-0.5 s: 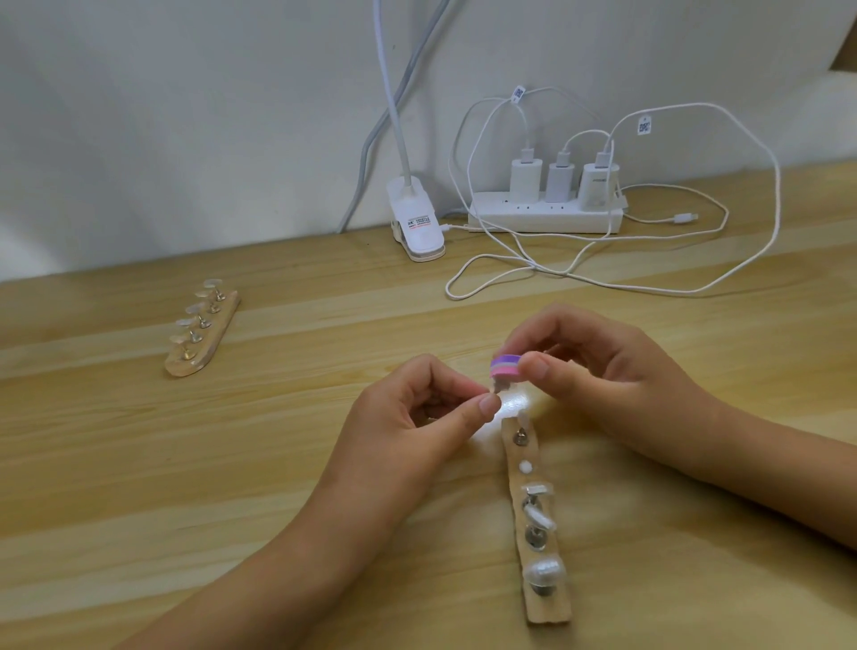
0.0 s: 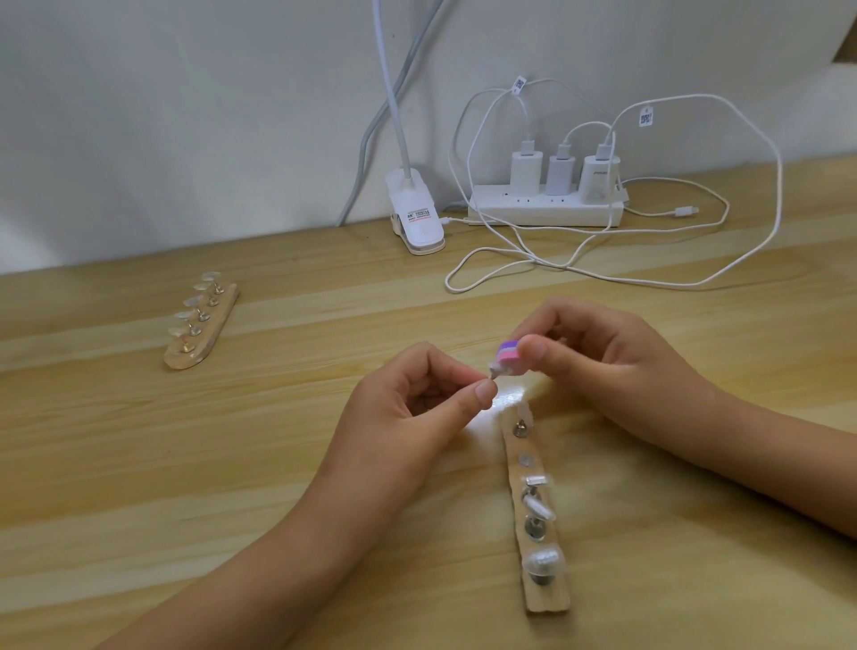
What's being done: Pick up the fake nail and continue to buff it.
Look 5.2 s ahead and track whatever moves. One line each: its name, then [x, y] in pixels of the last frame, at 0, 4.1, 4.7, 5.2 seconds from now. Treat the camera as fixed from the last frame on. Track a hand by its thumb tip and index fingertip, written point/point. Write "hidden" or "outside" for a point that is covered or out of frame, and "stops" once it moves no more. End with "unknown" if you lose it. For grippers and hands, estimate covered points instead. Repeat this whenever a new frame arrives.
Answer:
purple and pink nail buffer block: [509, 357] hidden [512, 316] [501, 350]

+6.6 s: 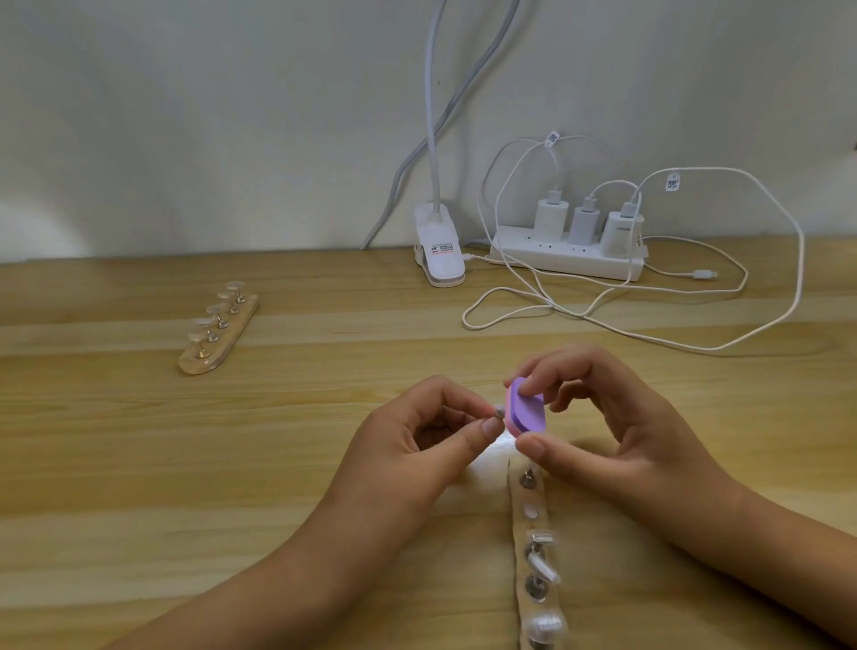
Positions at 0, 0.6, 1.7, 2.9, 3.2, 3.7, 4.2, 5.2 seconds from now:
purple and pink nail buffer block: [526, 407] [531, 417] [520, 401] [526, 412] [524, 398] [523, 398] [527, 385] [534, 397]
fake nail on metal stand: [499, 413] [496, 404] [507, 414] [512, 427] [507, 412] [516, 416] [518, 423] [510, 415]
left hand: [510, 427]/[503, 423] [498, 423]/[500, 415] [510, 436]/[507, 430] [514, 439]/[516, 437] [514, 434]/[511, 425] [513, 433]/[509, 427] [513, 445]/[511, 426] [506, 432]/[502, 431]
right hand: [522, 433]/[523, 388] [520, 445]/[525, 396] [532, 422]/[521, 395] [527, 427]/[523, 403] [538, 413]/[527, 398] [529, 403]/[520, 397] [537, 394]/[520, 386] [545, 406]/[529, 394]

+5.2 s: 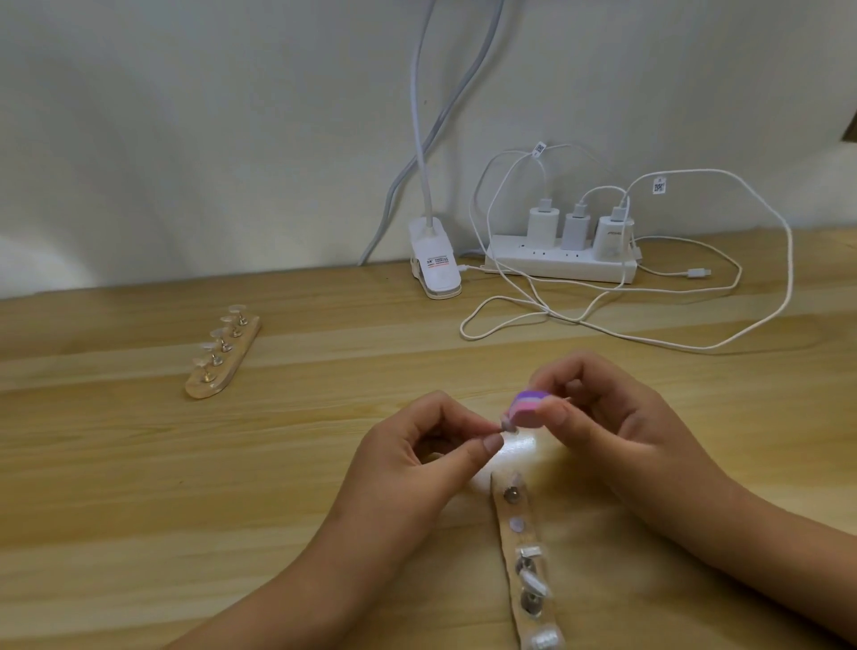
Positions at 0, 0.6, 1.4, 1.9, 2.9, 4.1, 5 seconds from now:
purple and pink nail buffer block: [528, 407] [523, 408] [523, 411] [528, 417] [534, 384] [517, 404] [516, 414]
fake nail on metal stand: [508, 425] [488, 419] [496, 418] [498, 422] [489, 413] [500, 422] [499, 424]
left hand: [504, 441]/[500, 441] [495, 428]/[509, 408] [511, 435]/[505, 431] [507, 437]/[506, 437] [495, 430]/[500, 425] [512, 439]/[498, 435] [510, 441]/[499, 441]
right hand: [538, 415]/[524, 404] [546, 413]/[521, 390] [526, 429]/[522, 409] [525, 424]/[517, 404] [526, 413]/[531, 371] [517, 436]/[502, 364] [520, 445]/[513, 373]

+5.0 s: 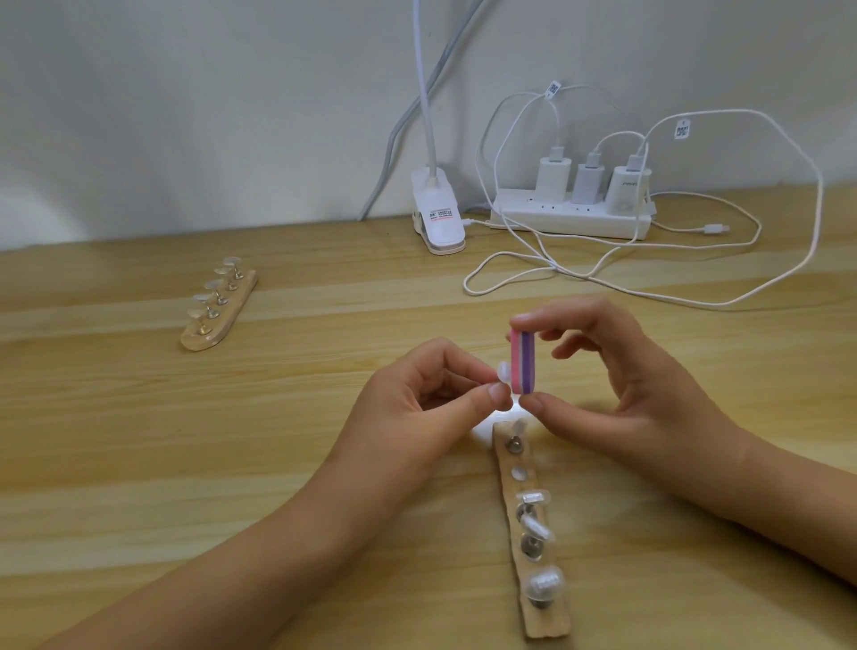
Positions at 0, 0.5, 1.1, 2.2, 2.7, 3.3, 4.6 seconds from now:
purple and pink nail buffer block: [522, 362] [540, 349] [553, 346] [540, 364] [539, 359] [538, 359] [544, 330]
fake nail on metal stand: [503, 373] [510, 376] [503, 370] [518, 384] [519, 381] [519, 382] [521, 441]
left hand: [514, 391]/[503, 390] [508, 395]/[509, 389] [522, 393]/[512, 381] [527, 408]/[505, 402] [524, 404]/[504, 400] [523, 400]/[504, 397] [523, 456]/[498, 458]
right hand: [525, 394]/[520, 319] [542, 377]/[516, 310] [565, 358]/[545, 331] [553, 358]/[524, 360] [546, 352]/[521, 356] [546, 351]/[520, 361] [561, 328]/[537, 322]

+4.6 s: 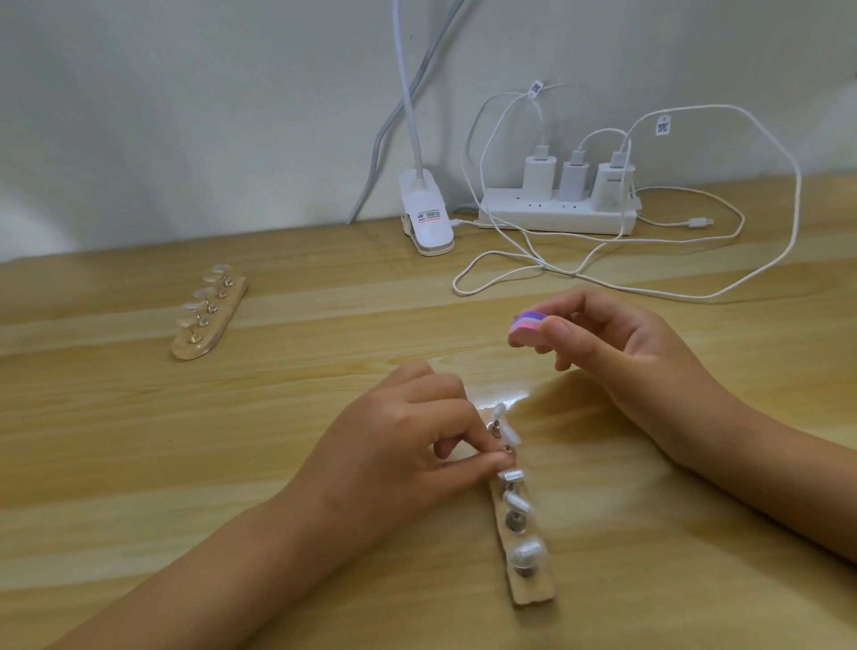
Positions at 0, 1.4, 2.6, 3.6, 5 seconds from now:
purple and pink nail buffer block: [529, 328] [513, 389] [513, 375] [518, 383] [514, 402]
fake nail on metal stand: [510, 438] [527, 432] stops
fake nail on metal stand: [512, 478] hidden [489, 389] [490, 387] hidden
left hand: [512, 453]/[488, 456] [496, 402]/[516, 397] [493, 399]/[512, 392] [496, 398]/[505, 405] [492, 397]/[506, 434]
right hand: [544, 326]/[522, 321] [515, 406]/[486, 347] [517, 400]/[498, 341] [506, 410]/[500, 341] [518, 406]/[486, 341]

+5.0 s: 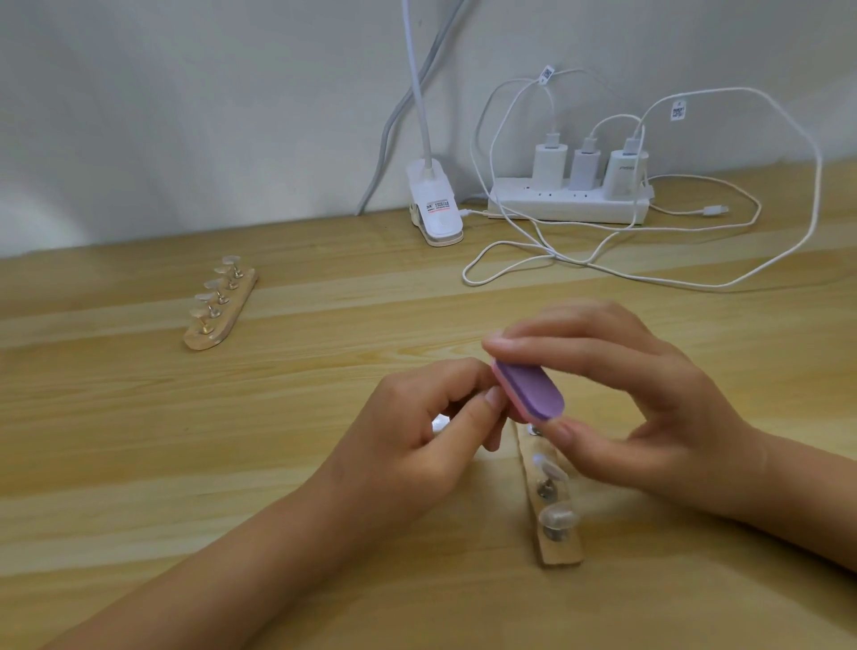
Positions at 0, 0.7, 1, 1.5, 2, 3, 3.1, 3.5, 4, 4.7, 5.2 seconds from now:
purple and pink nail buffer block: [528, 390] [532, 376] [540, 341] [525, 365] [516, 353] [526, 352] [531, 344] [524, 360] [520, 364] [532, 350] [532, 343]
fake nail on metal stand: hidden [525, 393] [506, 366] [496, 368] [515, 373] [507, 356] [507, 355] hidden hidden [508, 358] [511, 362]
left hand: [506, 384]/[519, 422] [515, 396]/[536, 430] [503, 375]/[526, 403] [505, 370]/[518, 387] [508, 375]/[517, 401] [501, 363]/[523, 353] [506, 371]/[514, 352] [510, 375]/[504, 377] [508, 371]/[503, 377] [504, 368]/[493, 371] [506, 373]/[493, 378]
right hand: [532, 394]/[499, 328] [544, 368]/[496, 341] [542, 370]/[506, 319] [538, 377]/[506, 337] [538, 363]/[497, 322] [525, 371]/[499, 323] [531, 363]/[505, 315] [529, 378]/[505, 331] [523, 380]/[510, 337] [530, 381]/[534, 332] [533, 368]/[524, 313]

